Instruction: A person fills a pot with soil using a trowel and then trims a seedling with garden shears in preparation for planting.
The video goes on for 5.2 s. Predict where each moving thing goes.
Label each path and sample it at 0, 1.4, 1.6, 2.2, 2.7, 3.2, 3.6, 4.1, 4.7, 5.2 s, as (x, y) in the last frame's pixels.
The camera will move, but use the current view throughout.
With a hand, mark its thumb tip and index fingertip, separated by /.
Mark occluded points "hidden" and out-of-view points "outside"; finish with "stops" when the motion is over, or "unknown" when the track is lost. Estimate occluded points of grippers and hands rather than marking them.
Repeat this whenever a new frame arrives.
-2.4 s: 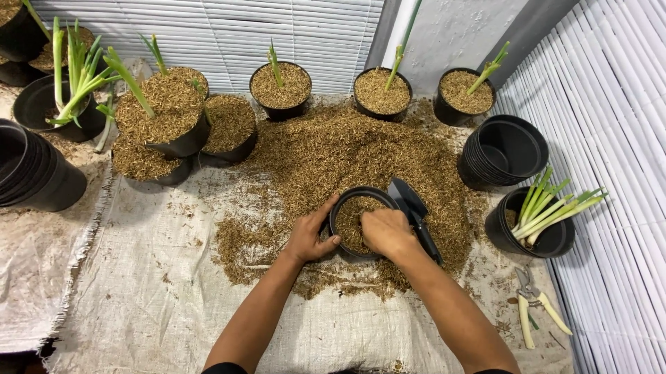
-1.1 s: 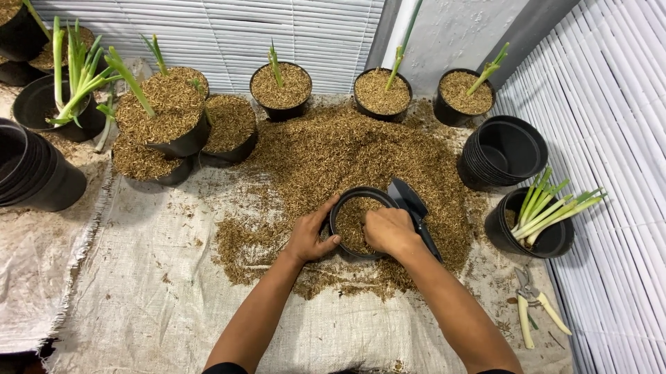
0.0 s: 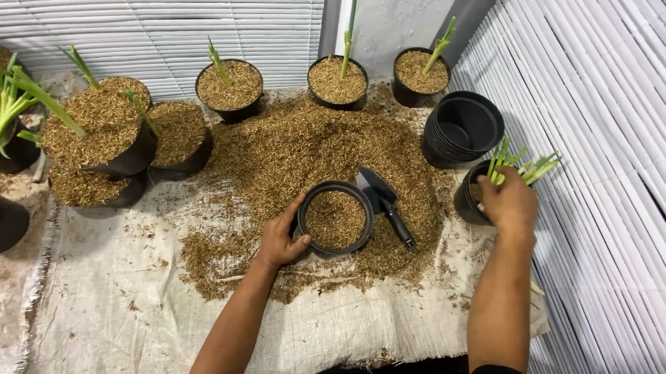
green onion seedling: hidden (521, 170) (533, 152) (348, 207) (337, 195) (335, 205) (320, 221) (319, 211) (323, 227) (328, 250)
garden shears with cream handles: (536, 288) (536, 288) (536, 288) (536, 288) (536, 288) (536, 288) (536, 288) (536, 288) (494, 284) (447, 300)
left hand: (311, 240)/(305, 199) (312, 243)/(306, 201) (313, 242)/(306, 199) (313, 240)/(306, 198) (312, 240)/(305, 196) (315, 229)/(306, 188) (337, 233)/(336, 218) (321, 229)/(327, 218) (327, 238)/(334, 239) (336, 252)/(341, 258)
right hand: (478, 181)/(490, 174) (494, 191)/(521, 183) (504, 165)/(516, 164) (343, 217)/(343, 217) (330, 215)/(339, 213) (334, 213)/(336, 207) (336, 233)/(333, 226) (451, 269)/(489, 243) (485, 294)/(520, 280) (454, 309)/(456, 267)

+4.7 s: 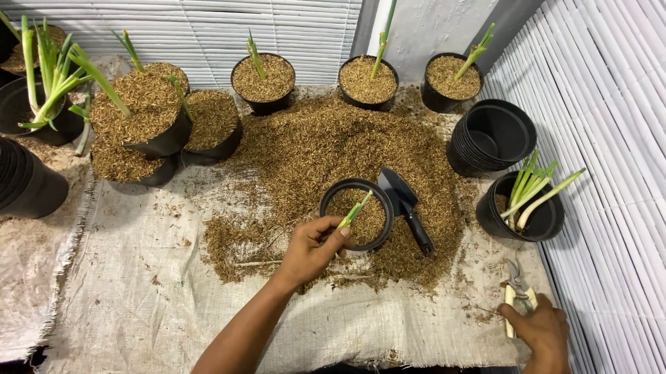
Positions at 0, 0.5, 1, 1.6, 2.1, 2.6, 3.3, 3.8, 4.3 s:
green onion seedling: (344, 222) (347, 245) (344, 263) (343, 275) (339, 287) (340, 286) (345, 274) stops
garden shears with cream handles: (518, 295) (477, 302) (411, 305) (394, 307) (391, 319) (396, 319) (399, 306) stops
left hand: (348, 233)/(355, 235) (356, 248)/(360, 254) (371, 261)/(370, 270) (375, 274)/(374, 283) (372, 293)/(370, 302) (380, 289)/(375, 298) (377, 277)/(372, 287) (376, 273)/(373, 285) (376, 288)/(372, 294)
right hand: (501, 307)/(540, 296) (469, 317)/(475, 276) (410, 326)/(399, 276) (392, 328)/(378, 275) (389, 351)/(377, 322) (407, 353)/(379, 306) (401, 329)/(382, 292) (407, 332)/(383, 291) (402, 336)/(380, 286)

